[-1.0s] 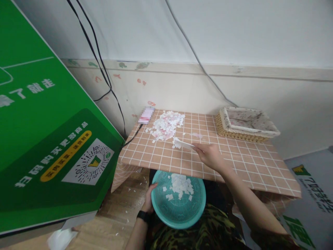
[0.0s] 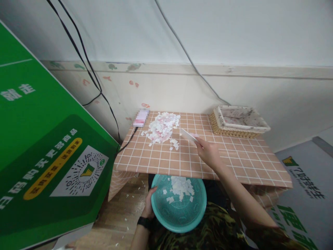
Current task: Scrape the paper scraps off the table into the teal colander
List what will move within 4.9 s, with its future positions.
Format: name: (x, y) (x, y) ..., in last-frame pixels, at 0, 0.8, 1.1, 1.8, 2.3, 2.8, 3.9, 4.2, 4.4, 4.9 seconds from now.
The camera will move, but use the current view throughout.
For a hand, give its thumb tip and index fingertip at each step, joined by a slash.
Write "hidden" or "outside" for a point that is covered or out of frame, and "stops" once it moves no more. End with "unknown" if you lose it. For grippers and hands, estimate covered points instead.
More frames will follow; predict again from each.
teal plastic colander: (178, 200) (178, 200) (179, 200) (179, 200) (179, 200) (179, 201) (181, 206) (178, 211) stops
white plastic scraper: (189, 137) (182, 143) (180, 146) (182, 142) (181, 145) (180, 143) (191, 146) (188, 144) (191, 146) (192, 144)
left hand: (157, 187)/(160, 188) (157, 187)/(161, 188) (157, 187)/(161, 188) (158, 187)/(161, 189) (158, 188)/(161, 188) (158, 189)/(161, 190) (158, 206)/(162, 201) (154, 208)/(160, 202) stops
right hand: (198, 143)/(194, 137) (192, 146)/(187, 143) (192, 150)/(186, 147) (192, 144)/(187, 142) (193, 147)/(188, 145) (189, 144)/(184, 142) (200, 148)/(197, 144) (197, 147)/(194, 142) (200, 149)/(196, 143) (199, 145)/(198, 141)

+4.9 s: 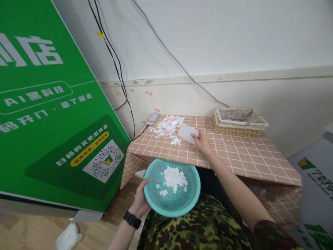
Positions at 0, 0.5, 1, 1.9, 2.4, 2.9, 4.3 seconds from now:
teal plastic colander: (172, 186) (171, 186) (171, 183) (168, 183) (168, 182) (166, 182) (166, 184)
white plastic scraper: (188, 134) (188, 140) (189, 141) (182, 143) (177, 148) (180, 135) (178, 139)
right hand: (193, 134)/(194, 133) (194, 137)/(194, 133) (193, 137)/(194, 133) (187, 141)/(187, 135) (183, 144)/(182, 137) (184, 134)/(185, 129) (183, 136)/(183, 131)

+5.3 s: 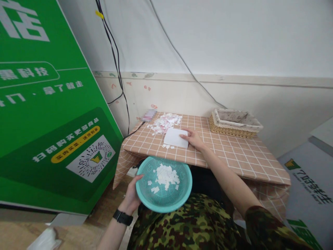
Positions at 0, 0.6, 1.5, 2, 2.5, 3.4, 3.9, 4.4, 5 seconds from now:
white plastic scraper: (176, 138) (173, 145) (178, 134) (169, 154) (180, 132) (189, 121) (189, 125) (192, 129) (185, 131)
left hand: (145, 176)/(149, 174) (142, 175)/(145, 174) (141, 175)/(146, 173) (141, 175)/(146, 173) (147, 179)/(151, 178) (152, 178)/(154, 178) (151, 180)/(154, 179) stops
right hand: (182, 135)/(181, 130) (178, 143)/(175, 137) (183, 132)/(183, 127) (174, 151)/(172, 145) (183, 133)/(184, 131) (194, 121)/(193, 119) (196, 126)/(194, 125) (200, 129)/(199, 128) (192, 133)/(188, 126)

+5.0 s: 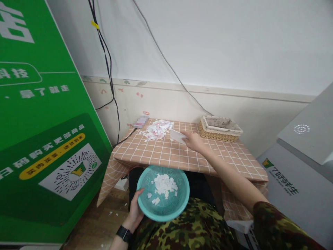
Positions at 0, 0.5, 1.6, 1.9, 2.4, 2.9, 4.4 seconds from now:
white plastic scraper: (178, 137) (178, 135) (188, 141) (179, 140) (172, 138) (166, 135) (165, 135)
right hand: (184, 138)/(181, 132) (186, 134)/(180, 133) (192, 142)/(192, 135) (182, 139)/(182, 132) (176, 138)/(173, 130) (171, 134)/(168, 127) (171, 134)/(164, 129)

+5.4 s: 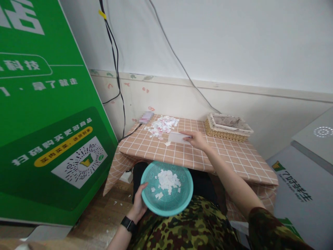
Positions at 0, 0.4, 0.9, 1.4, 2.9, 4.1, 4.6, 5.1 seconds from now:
teal plastic colander: (166, 187) (167, 188) (167, 188) (165, 187) (161, 183) (161, 184) (164, 186) (161, 184)
white plastic scraper: (180, 138) (180, 144) (183, 142) (172, 143) (173, 150) (168, 146) (174, 135) (167, 147)
left hand: (149, 184)/(151, 183) (149, 184)/(152, 182) (149, 184)/(151, 182) (146, 182)/(148, 182) (141, 177)/(143, 176) (141, 178)/(143, 177) (144, 180)/(147, 179) (142, 179)/(144, 178)
right hand: (186, 138)/(180, 132) (187, 144)/(182, 136) (189, 145)/(186, 136) (180, 145)/(175, 138) (184, 156)/(176, 149) (177, 148)/(172, 142) (179, 137)/(176, 130) (175, 148)/(170, 141)

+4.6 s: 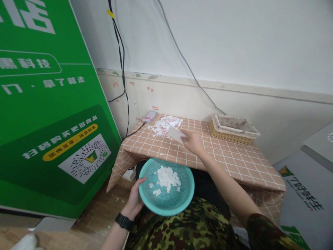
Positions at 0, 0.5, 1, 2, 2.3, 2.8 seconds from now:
white plastic scraper: (177, 135) (170, 147) (179, 141) (175, 133) (174, 133) (176, 136)
right hand: (183, 137)/(180, 130) (178, 148)/(173, 141) (186, 143)/(182, 137) (181, 134)/(177, 129) stops

